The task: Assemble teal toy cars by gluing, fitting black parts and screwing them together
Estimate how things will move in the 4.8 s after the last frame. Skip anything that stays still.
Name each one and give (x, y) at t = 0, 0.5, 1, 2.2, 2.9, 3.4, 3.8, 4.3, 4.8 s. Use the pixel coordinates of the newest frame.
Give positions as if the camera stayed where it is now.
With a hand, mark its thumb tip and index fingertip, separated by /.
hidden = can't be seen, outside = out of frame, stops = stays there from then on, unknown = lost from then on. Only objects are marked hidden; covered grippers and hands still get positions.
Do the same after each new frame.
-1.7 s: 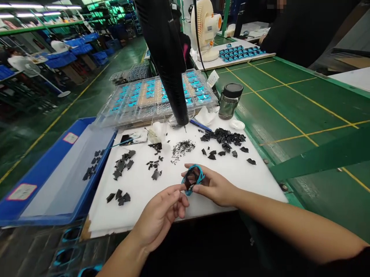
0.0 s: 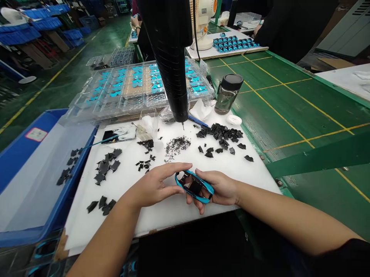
teal toy car body shell: (194, 186) (194, 184) (194, 186) (191, 180) (190, 178) (187, 179) stops
black plastic insert panel: (145, 175) (145, 175) (145, 175) (156, 190) (186, 183) stops
left hand: (180, 190)/(189, 167) (107, 160)/(103, 139) (144, 179)/(138, 177) (157, 196)/(159, 187) (187, 202)/(191, 190) (188, 194)/(191, 191) (187, 195)/(193, 189) (186, 196)/(191, 193) (186, 195)/(191, 192)
right hand: (193, 167)/(182, 188) (201, 184)/(186, 180) (188, 185)/(189, 180) (193, 163)/(184, 173) (194, 167)/(182, 175) (192, 172)/(181, 171) stops

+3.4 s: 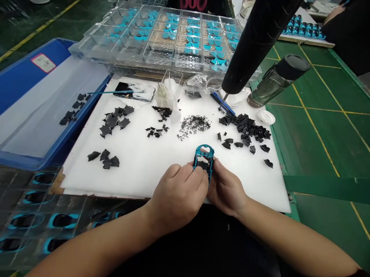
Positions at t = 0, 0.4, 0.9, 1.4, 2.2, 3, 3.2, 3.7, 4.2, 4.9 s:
teal toy car body shell: (203, 163) (203, 163) (202, 163) (202, 163) (201, 167) (196, 172) (197, 173) (198, 175) (198, 176) (192, 180)
black plastic insert panel: (202, 165) (201, 164) (201, 165) (201, 165) (207, 167) (205, 173) (206, 173) (209, 175) (209, 176) (202, 182)
left hand: (202, 179)/(205, 176) (200, 179)/(206, 175) (198, 180)/(203, 178) (198, 178)/(203, 177) (191, 182)/(200, 174) (185, 185)/(187, 160) (186, 188)/(189, 161) (187, 192)/(191, 166) (184, 189)/(185, 163) (184, 186)/(188, 157)
right hand: (213, 157)/(197, 153) (212, 157)/(200, 151) (212, 157)/(199, 151) (210, 158)/(199, 154) (210, 163)/(198, 150) (195, 183)/(189, 164) (198, 181)/(190, 170) (199, 179)/(192, 177) (198, 183)/(192, 179) (194, 177)/(195, 179)

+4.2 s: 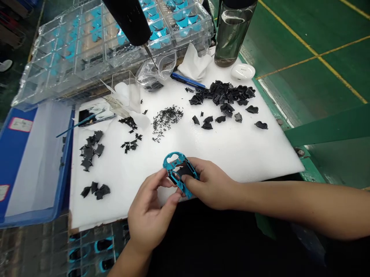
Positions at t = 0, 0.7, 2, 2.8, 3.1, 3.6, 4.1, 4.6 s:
teal toy car body shell: (181, 173) (172, 181) (170, 186) (172, 186) stops
black plastic insert panel: (184, 172) (174, 182) (172, 184) (175, 183) (175, 183) (176, 184) stops
left hand: (172, 192)/(160, 167) (161, 193)/(156, 161) (160, 208)/(153, 168) (163, 206)/(154, 168) (165, 207)/(154, 168) (164, 206)/(153, 168) (161, 206)/(152, 166) (164, 210)/(156, 168)
right hand: (183, 181)/(174, 180) (178, 176)/(177, 179) (175, 185)/(175, 183) (178, 180)/(179, 182) (178, 182)/(180, 183) (180, 183)/(181, 183) (184, 180)/(181, 186) (185, 183)/(184, 187)

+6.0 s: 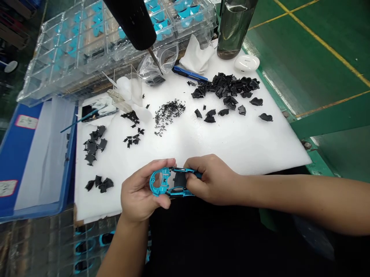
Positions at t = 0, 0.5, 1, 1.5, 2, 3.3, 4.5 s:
teal toy car body shell: (175, 182) (172, 180) (174, 175) (174, 180) (175, 193) (179, 193) (182, 163)
black plastic insert panel: (180, 180) (176, 177) (177, 172) hidden hidden hidden (184, 161)
left hand: (167, 205)/(160, 162) (163, 199)/(153, 159) (165, 192)/(152, 157) (173, 178)/(172, 167) (165, 183)/(170, 178) (170, 188)/(172, 178) (178, 179)/(163, 148)
right hand: (189, 178)/(191, 183) (184, 181)/(185, 183) (182, 173)/(186, 178) (191, 173)/(183, 174) (190, 192)/(177, 178) (191, 194)/(178, 178) (182, 162)/(193, 167)

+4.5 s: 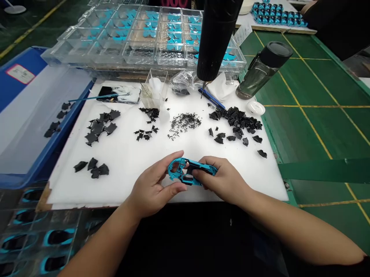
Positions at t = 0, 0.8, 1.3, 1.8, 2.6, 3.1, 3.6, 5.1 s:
teal toy car body shell: (191, 172) (189, 175) (190, 175) (190, 175) (199, 168) stops
left hand: (183, 185)/(178, 152) (176, 186)/(181, 154) (176, 184)/(181, 155) (174, 178)/(181, 154) (148, 171)/(153, 159) (155, 170)/(159, 161) stops
right hand: (192, 170)/(199, 178) (190, 173)/(197, 181) (192, 174)/(197, 181) (190, 174)/(195, 180) (208, 150)/(187, 156) (204, 150)/(186, 154) stops

